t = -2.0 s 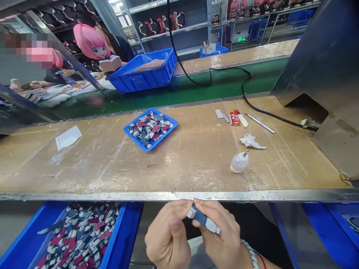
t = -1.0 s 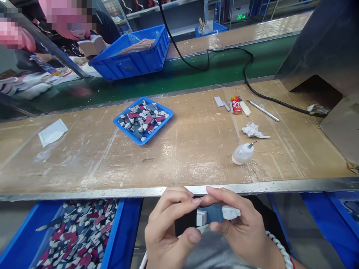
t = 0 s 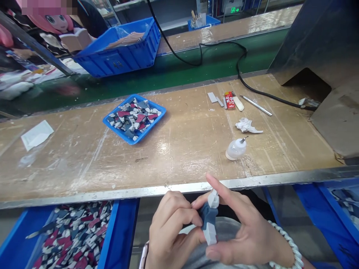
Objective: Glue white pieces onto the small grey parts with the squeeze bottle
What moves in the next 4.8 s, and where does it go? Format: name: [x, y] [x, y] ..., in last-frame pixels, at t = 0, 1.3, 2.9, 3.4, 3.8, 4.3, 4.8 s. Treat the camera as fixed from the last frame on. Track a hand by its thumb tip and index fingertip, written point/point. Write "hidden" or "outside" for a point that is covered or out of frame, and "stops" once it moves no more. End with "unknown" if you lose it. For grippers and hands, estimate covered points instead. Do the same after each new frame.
grey and white plastic part: [209, 217] [210, 206] [197, 181] [209, 178] [211, 181] [210, 180] [211, 182]
crumpled white tissue: [247, 126] [247, 126] [247, 126] [280, 157] [223, 184] [221, 189] [226, 187]
left hand: [209, 223]/[200, 228] [205, 208]/[201, 220] [201, 187]/[192, 167] [213, 183]/[207, 164] [217, 188]/[213, 168] stops
right hand: [206, 262]/[208, 174] [205, 231]/[203, 179] [258, 140]/[249, 139] [274, 151]/[273, 151] [222, 186]/[215, 185] [220, 190]/[212, 189] [222, 190]/[216, 188]

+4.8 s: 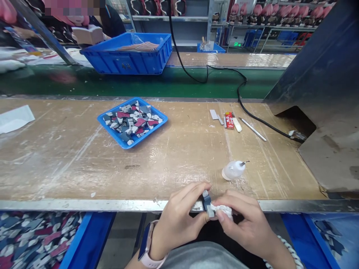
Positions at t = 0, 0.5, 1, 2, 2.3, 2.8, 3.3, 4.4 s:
crumpled white tissue: [222, 211] [229, 207] [223, 210] [217, 209] [224, 209] [228, 205] [226, 208] [222, 201]
right hand: [217, 213]/[212, 210] [223, 209]/[218, 207] [220, 211]/[216, 216] [212, 209]/[208, 213] [218, 214]/[214, 207] [220, 204]/[219, 211] [219, 206]/[215, 210] [216, 197]/[216, 206]

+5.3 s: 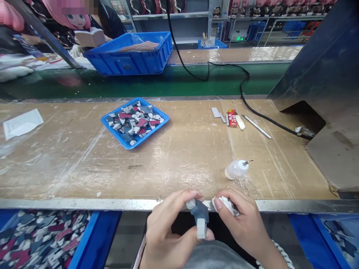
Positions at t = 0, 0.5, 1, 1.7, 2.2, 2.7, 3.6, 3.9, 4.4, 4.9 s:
grey and white plastic part: [199, 215] [201, 218] [202, 218] [202, 219] [204, 238] [192, 208] [207, 251] [209, 254] outside outside
crumpled white tissue: [224, 204] [224, 204] [223, 204] [224, 204] [224, 252] [215, 257] [225, 260] [222, 261] outside hidden
left hand: [209, 231]/[195, 196] [213, 232]/[202, 200] [213, 231]/[202, 199] [213, 231]/[205, 200] outside/[205, 205] [177, 202]/[198, 186] outside/[200, 198] outside/[206, 222] outside/[206, 239] outside/[223, 254]
right hand: [216, 200]/[216, 208] [216, 201]/[217, 211] [216, 201]/[216, 209] [215, 201]/[217, 210] [211, 231]/[201, 245] [197, 251]/[199, 262] outside outside outside unknown

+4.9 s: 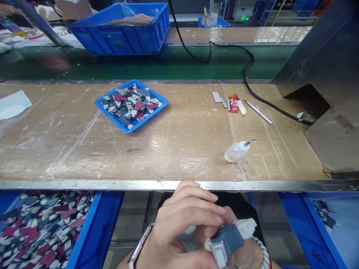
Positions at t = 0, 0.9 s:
grey and white plastic part: [229, 239] [224, 220]
left hand: outside/[222, 222] [219, 243]/[219, 223]

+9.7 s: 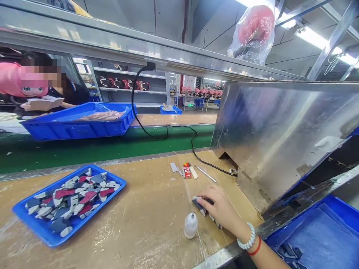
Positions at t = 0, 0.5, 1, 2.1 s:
grey and white plastic part: [200, 205] [204, 212] stops
right hand: [198, 198]/[196, 200] [230, 249]/outside outside outside

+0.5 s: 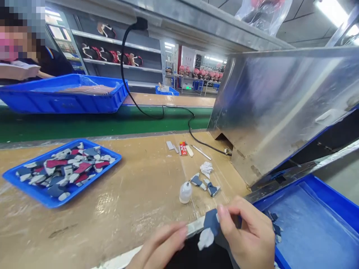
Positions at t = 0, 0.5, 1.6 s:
grey and white plastic part: [212, 226] outside outside
right hand: [219, 208]/[225, 228] [216, 249]/outside outside/[170, 266]

